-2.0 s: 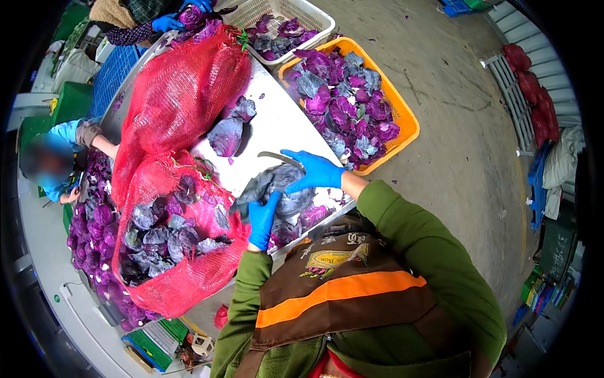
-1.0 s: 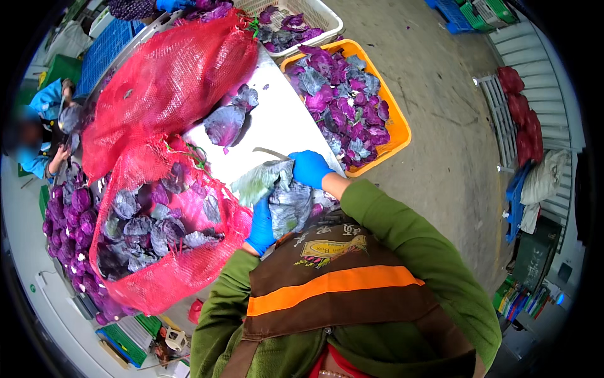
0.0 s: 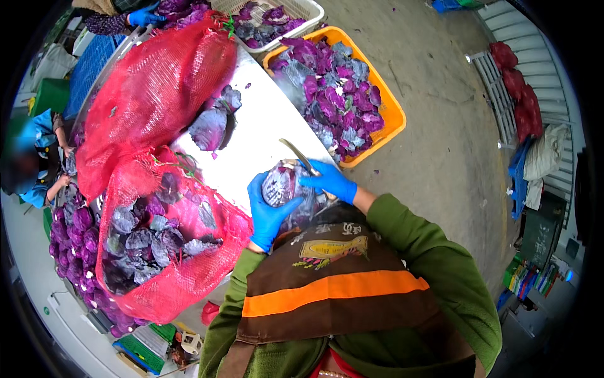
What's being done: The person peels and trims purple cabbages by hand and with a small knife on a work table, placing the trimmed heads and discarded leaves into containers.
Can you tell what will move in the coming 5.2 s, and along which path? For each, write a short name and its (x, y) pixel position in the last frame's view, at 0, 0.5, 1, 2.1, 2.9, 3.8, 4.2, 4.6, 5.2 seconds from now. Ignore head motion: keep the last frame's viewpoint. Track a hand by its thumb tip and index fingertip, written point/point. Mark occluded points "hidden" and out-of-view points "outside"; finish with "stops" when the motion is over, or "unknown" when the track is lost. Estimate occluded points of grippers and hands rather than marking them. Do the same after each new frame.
purple cabbage head: (285, 185) (282, 170) (285, 172) (280, 179) (292, 177) (291, 166) (294, 165) (294, 166) (291, 177)
small curved knife: (299, 157) (304, 167) (303, 169) (300, 160) (313, 85) (308, 151) (304, 139) (314, 150) (330, 118)
left hand: (298, 197)/(268, 173) (300, 187)/(258, 159) (302, 189)/(265, 160) (293, 199)/(257, 170) (297, 191)/(271, 158) (302, 169)/(268, 168) (305, 169)/(269, 167) (312, 171)/(268, 168) (299, 194)/(270, 162)
right hand: (300, 180)/(298, 167) (310, 176)/(313, 171) (317, 179)/(316, 176) (309, 169)/(309, 166) (318, 105)/(321, 105) (314, 159)/(316, 144) (318, 155)/(321, 143) (317, 157)/(323, 142) (332, 139)/(341, 129)

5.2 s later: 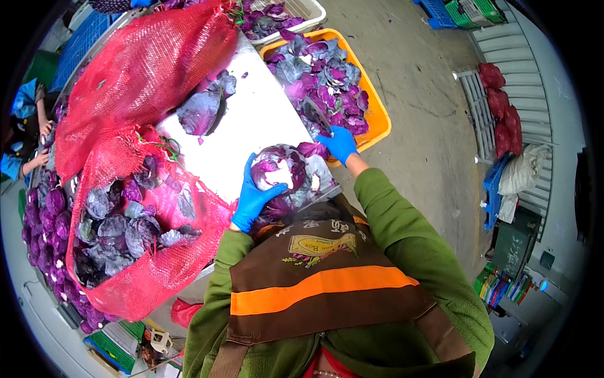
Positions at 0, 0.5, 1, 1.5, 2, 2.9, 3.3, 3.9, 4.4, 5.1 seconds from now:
purple cabbage head: (278, 170) (281, 158) (282, 158) (286, 161) (277, 169) (280, 171) (292, 167) (297, 165) (298, 165) (300, 171)
small curved knife: (320, 116) (294, 148) (295, 140) (298, 140) (283, 111) (302, 140) (307, 150) (312, 139) (310, 140) (330, 138)
purple cabbage leaf: hidden hidden hidden hidden (290, 140) (292, 117) stops
left hand: (287, 188)/(258, 153) (281, 157)/(262, 140) (282, 158)/(262, 141) (292, 163)/(266, 141) (282, 183)/(258, 155) (285, 176)/(256, 151) (294, 166)/(268, 163) (304, 171)/(274, 168) (308, 168)/(274, 149) (307, 184)/(283, 148)
right hand: (319, 136)/(329, 128) (309, 159)/(308, 142) (304, 150)/(306, 138) (304, 149)/(309, 142) (288, 132)/(295, 123) (299, 154)/(300, 143) (316, 162)/(320, 146) (320, 159)/(325, 145) (323, 151)/(326, 143) (322, 157)/(324, 155)

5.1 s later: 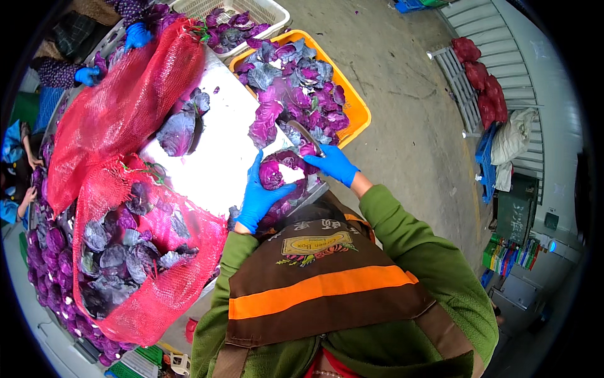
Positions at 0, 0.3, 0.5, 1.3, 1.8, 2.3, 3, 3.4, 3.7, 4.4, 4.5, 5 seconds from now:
purple cabbage head: (283, 175) (275, 174) (267, 170) (272, 166) (274, 169) (260, 171) (251, 162) (251, 165) (249, 163) (251, 163) (252, 161) (245, 171)
small curved knife: (308, 138) (316, 135) (292, 135) (278, 153) (304, 143) (293, 125) (271, 147) (268, 152) (254, 141) (255, 139) (258, 138) (267, 149)
left hand: (292, 187)/(263, 155) (278, 182)/(252, 164) (269, 171)/(247, 170) (287, 172)/(253, 169) (284, 176)/(253, 170) (263, 183)/(248, 151) (261, 162)/(231, 158) (261, 160)/(233, 164) (258, 156)/(235, 165) (252, 148)/(230, 145) (253, 149)/(230, 145) (250, 166)/(224, 162)
right hand: (303, 158)/(305, 155) (306, 148)/(313, 140) (303, 150)/(302, 137) (290, 164)/(293, 147) (295, 157)/(303, 150) (283, 141)/(291, 120) (286, 160)/(285, 146) (276, 162)/(279, 142) (264, 149)/(266, 129) (267, 146)/(267, 134) (271, 140)/(273, 134) (257, 154)/(269, 151)

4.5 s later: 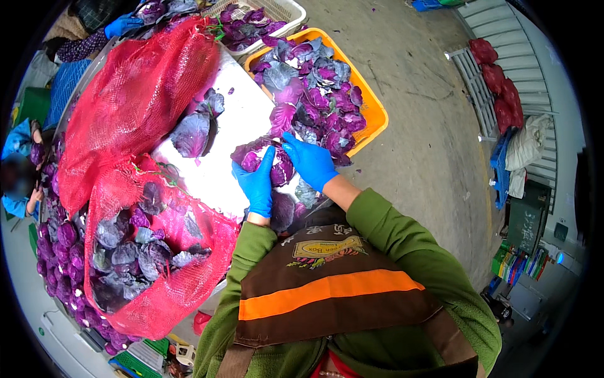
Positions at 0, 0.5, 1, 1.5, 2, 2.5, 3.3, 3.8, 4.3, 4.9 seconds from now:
purple cabbage head: (267, 164) (260, 174) (268, 168) (264, 167) (268, 165) (265, 175) (267, 161) (271, 162) (272, 170) (255, 177)
small curved knife: (274, 141) (282, 153) (288, 148) (287, 160) (277, 135) (265, 153) (279, 155) (276, 118) (266, 130) (269, 147)
left hand: (269, 152)/(245, 147) (265, 170)/(239, 164) (287, 172)/(242, 156) (280, 167)/(246, 153) (284, 173)/(250, 152) (282, 184)/(248, 157) (284, 166)/(248, 147) (288, 170)/(251, 148) (289, 182)/(256, 154) (276, 182)/(237, 168)
right hand: (287, 144)/(289, 137) (273, 158)/(285, 154) (299, 151)/(297, 141) (299, 168)/(310, 168) (282, 155)/(284, 137) (278, 169)/(276, 150) (291, 163)/(285, 147) (280, 139)/(282, 123) (273, 147)/(277, 136) (269, 176)/(277, 156)

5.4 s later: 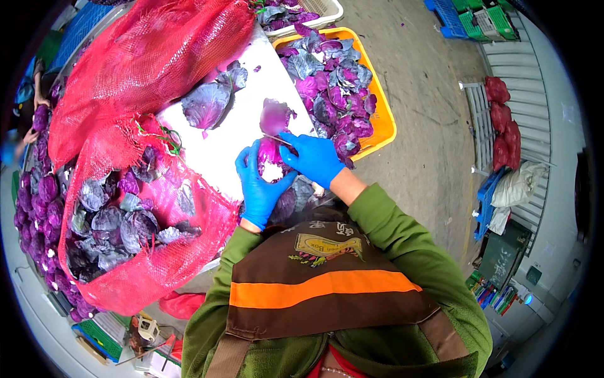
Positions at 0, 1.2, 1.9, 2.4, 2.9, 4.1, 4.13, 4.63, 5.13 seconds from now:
purple cabbage head: (274, 160) (264, 169) (255, 168) (266, 161) (271, 159) (262, 167) (262, 168) (258, 158) (260, 142)
small curved knife: (277, 139) (278, 133) (270, 140) (314, 100) (280, 139) (303, 117) (308, 108) (281, 137) (282, 153)
left hand: (292, 175)/(255, 142) (277, 191)/(241, 151) (269, 180)/(239, 149) (280, 182)/(254, 140) (288, 182)/(255, 135) (252, 170)/(246, 155) (249, 169)/(249, 157) (277, 188)/(230, 152) (278, 157)/(239, 129)
right hand: (280, 154)/(283, 138) (274, 155)/(279, 143) (274, 171)/(273, 147) (299, 126)/(305, 116) (282, 155)/(280, 139) (304, 125)/(312, 126) (310, 124)/(318, 125) (271, 148)/(280, 142) (293, 161)/(292, 154)

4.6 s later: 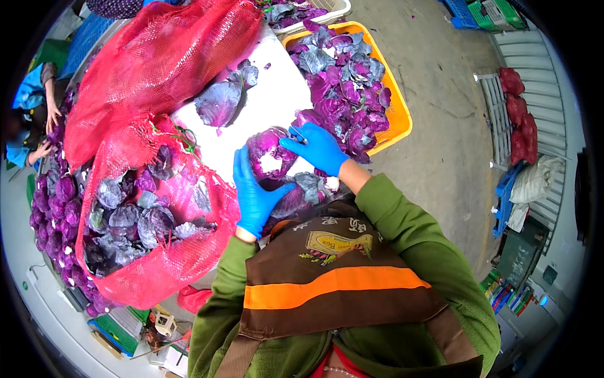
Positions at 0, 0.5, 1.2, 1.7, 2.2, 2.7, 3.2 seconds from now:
purple cabbage head: (271, 154) (273, 138) (272, 142) (253, 164) (259, 167) (239, 151) (234, 168)
small curved knife: (293, 132) (294, 148) (320, 92) (307, 114) (314, 114) (355, 161) (256, 144)
torn purple cabbage leaf: hidden hidden (276, 115) (276, 115) (305, 145) (348, 200) hidden
left hand: (291, 184)/(243, 149) (291, 152)/(251, 126) (293, 154)/(254, 134) (258, 178)/(229, 153) (243, 176)/(244, 154) (227, 155)/(230, 142) (240, 178)/(213, 173)
right hand: (284, 144)/(293, 138) (305, 156)/(304, 149) (321, 111)/(323, 111) (302, 123)/(306, 108) (311, 154)/(314, 133) (358, 197)/(367, 174) (255, 177)/(259, 153)

